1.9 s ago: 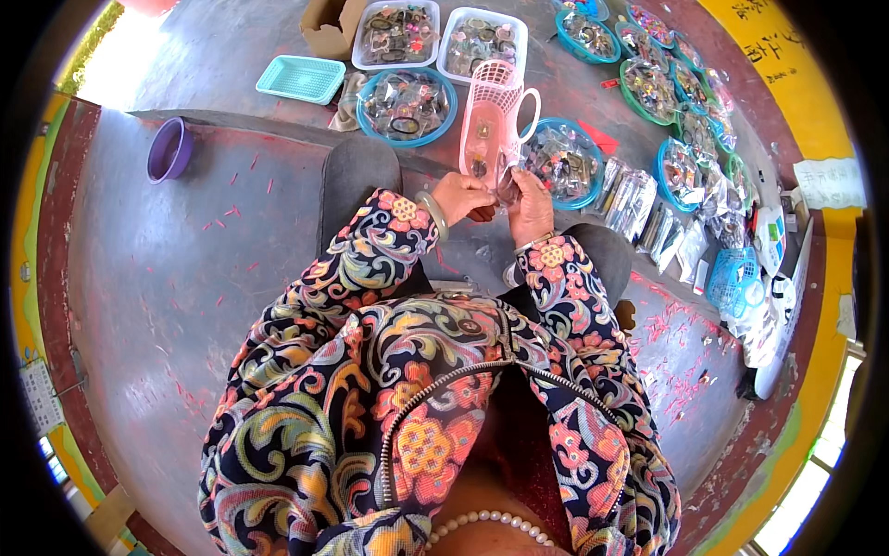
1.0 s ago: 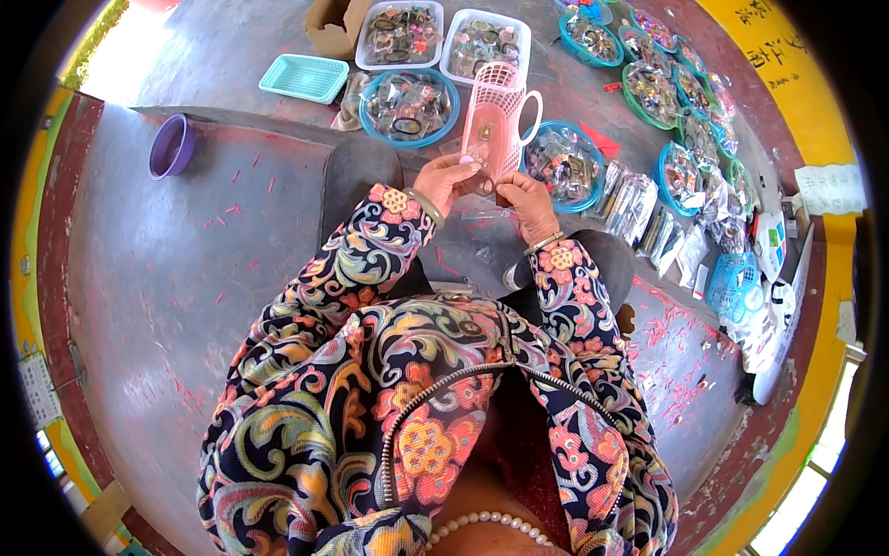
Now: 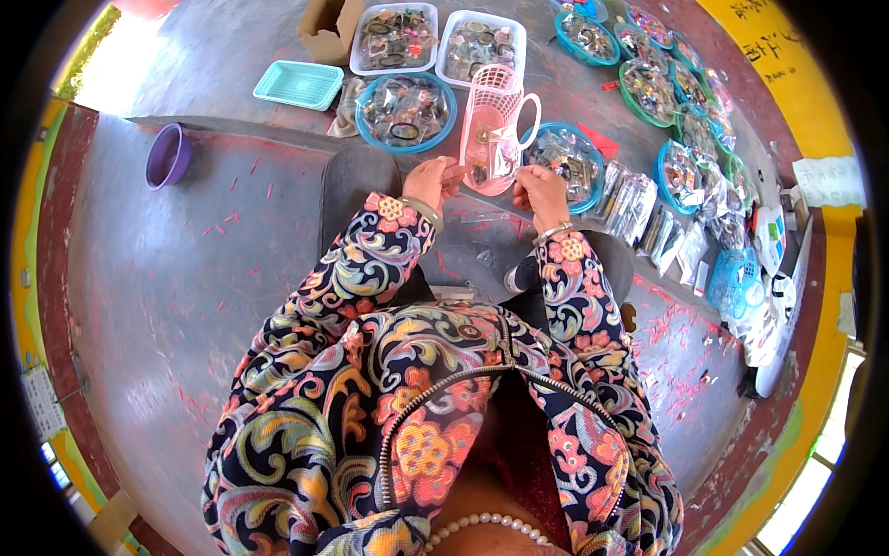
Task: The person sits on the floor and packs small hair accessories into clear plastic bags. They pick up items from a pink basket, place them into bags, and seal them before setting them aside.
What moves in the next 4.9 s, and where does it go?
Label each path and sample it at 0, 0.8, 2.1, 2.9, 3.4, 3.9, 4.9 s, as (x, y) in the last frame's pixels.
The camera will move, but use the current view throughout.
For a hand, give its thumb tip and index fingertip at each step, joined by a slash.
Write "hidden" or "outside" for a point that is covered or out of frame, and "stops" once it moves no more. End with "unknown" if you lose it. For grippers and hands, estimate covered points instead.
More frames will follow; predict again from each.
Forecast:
clear bag with brown hair ties: (503, 156) (614, 150) hidden hidden hidden hidden hidden
clear bag with black flower hair ties: hidden hidden hidden (513, 171) (490, 168) (488, 169) (485, 178)
left hand: (442, 158)/(452, 161) (446, 164)/(455, 169) (465, 182)/(475, 189) (484, 175)/(490, 178) (483, 186)/(488, 185) (481, 183)/(486, 183) (480, 174)/(482, 172)
right hand: (520, 173)/(516, 181) (627, 134)/(618, 133) (552, 176)/(564, 175) (532, 174)/(528, 176) (508, 179)/(504, 180) (503, 184)/(500, 187) (493, 192)/(497, 196)

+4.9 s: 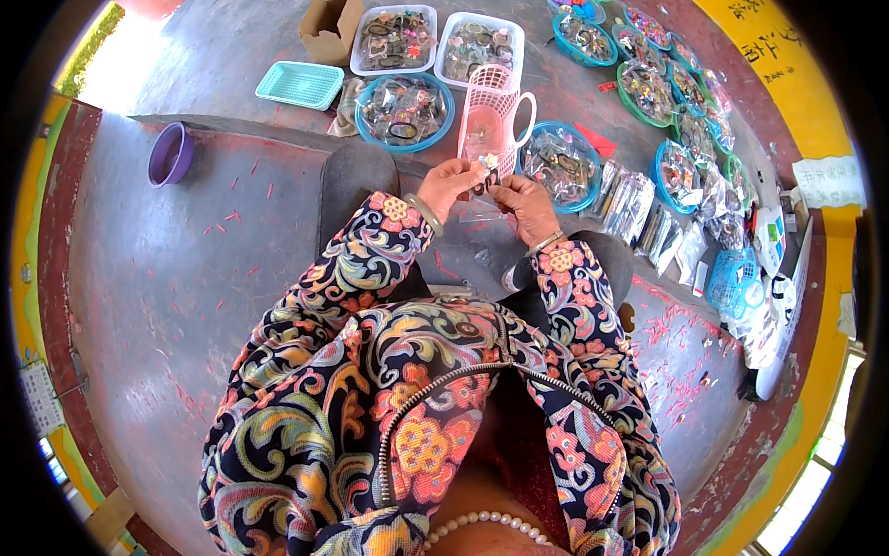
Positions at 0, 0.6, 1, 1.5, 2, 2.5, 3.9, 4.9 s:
clear bag with black flower hair ties: (485, 177) (474, 189) (471, 194) (479, 198) (488, 190) (490, 196) (504, 166) (577, 168)
left hand: (480, 172)/(483, 170) (474, 172)/(478, 171) (473, 173)/(475, 170) (480, 177)/(484, 174) (487, 190)/(488, 184) (486, 196)/(485, 188) (466, 176)/(469, 179) (472, 178)/(477, 190)
right hand: (493, 190)/(497, 194) (481, 200)/(482, 200) (478, 199)/(478, 204) (491, 183)/(488, 181) (507, 175)/(506, 178) (504, 179)/(501, 179) (517, 166)/(513, 168) (606, 165)/(604, 171)

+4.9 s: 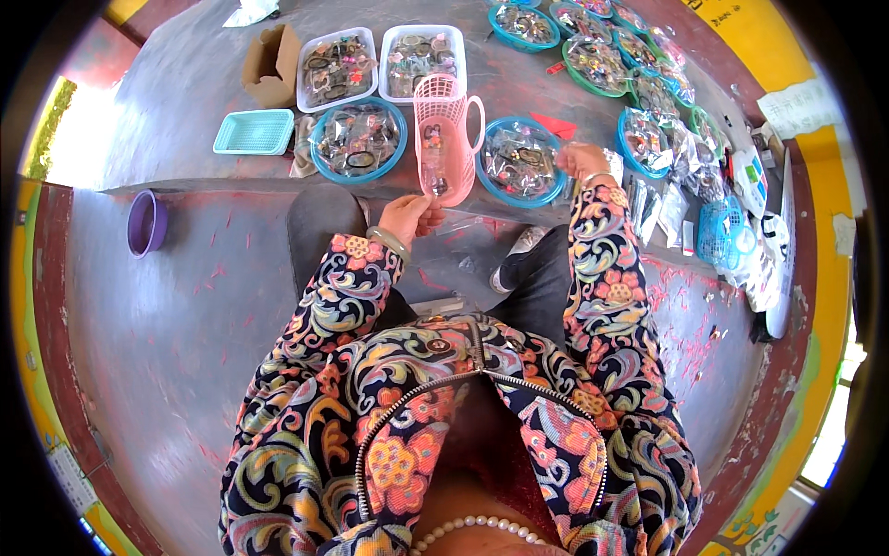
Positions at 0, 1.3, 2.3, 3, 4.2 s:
right hand: (562, 147)/(561, 153) (535, 167)/(541, 174) (440, 212)/(438, 222) (464, 184)/(458, 190) (470, 180)/(464, 184)

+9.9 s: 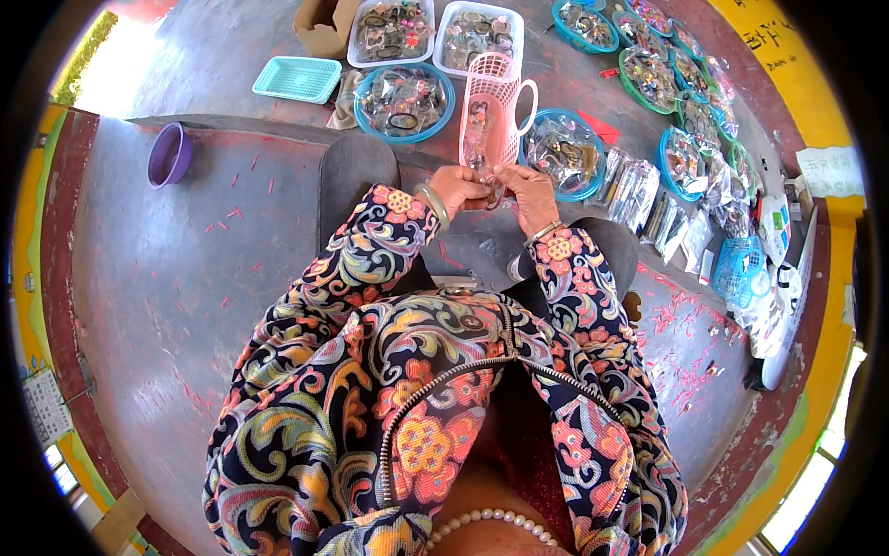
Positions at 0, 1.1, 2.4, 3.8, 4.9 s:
clear bag with thin brown hair ties: (490, 188) (488, 191) (470, 166) (475, 168) (477, 133)
left hand: (490, 187)/(492, 186) (488, 180)/(494, 183) (460, 152)/(465, 152) (471, 158)/(473, 160) (481, 141)/(474, 149)
right hand: (501, 170)/(495, 169) (499, 171)/(496, 172) (485, 184)/(482, 190) (489, 186)/(484, 192) (512, 183)/(506, 188)

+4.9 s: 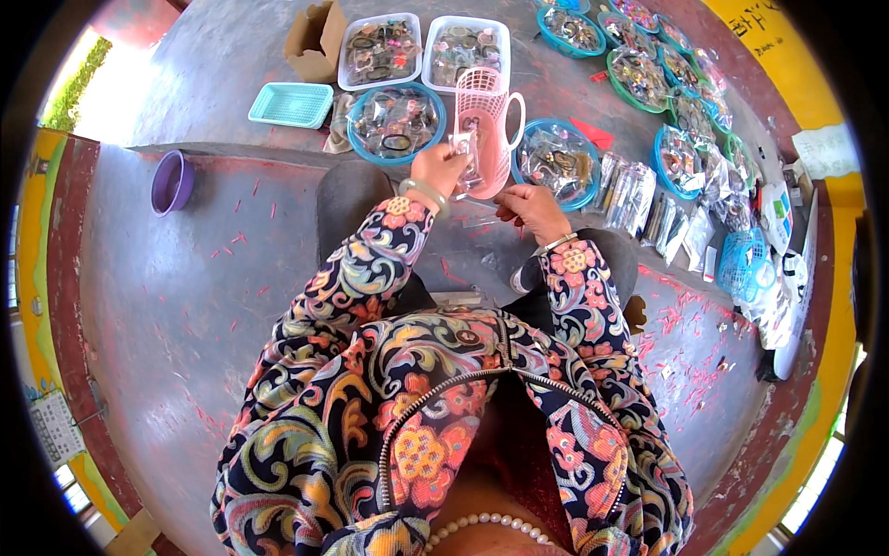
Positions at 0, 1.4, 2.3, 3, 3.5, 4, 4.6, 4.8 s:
clear bag with beaded hair ties: hidden hidden hidden (488, 183) (493, 207) (493, 206) (495, 194) (488, 190)
left hand: (470, 158)/(464, 166) (472, 199)/(475, 205) (476, 201)/(479, 206) (479, 187)/(482, 186) (485, 203)/(489, 203) (487, 203)/(488, 202) (481, 191)/(483, 193) (475, 184)/(476, 186)
right hand: (503, 197)/(499, 203) (560, 170)/(561, 165) (561, 153)/(570, 156) (508, 187)/(505, 188) (502, 187)/(497, 186) (507, 181)/(501, 182) (512, 174)/(505, 177) (505, 172)/(499, 177)

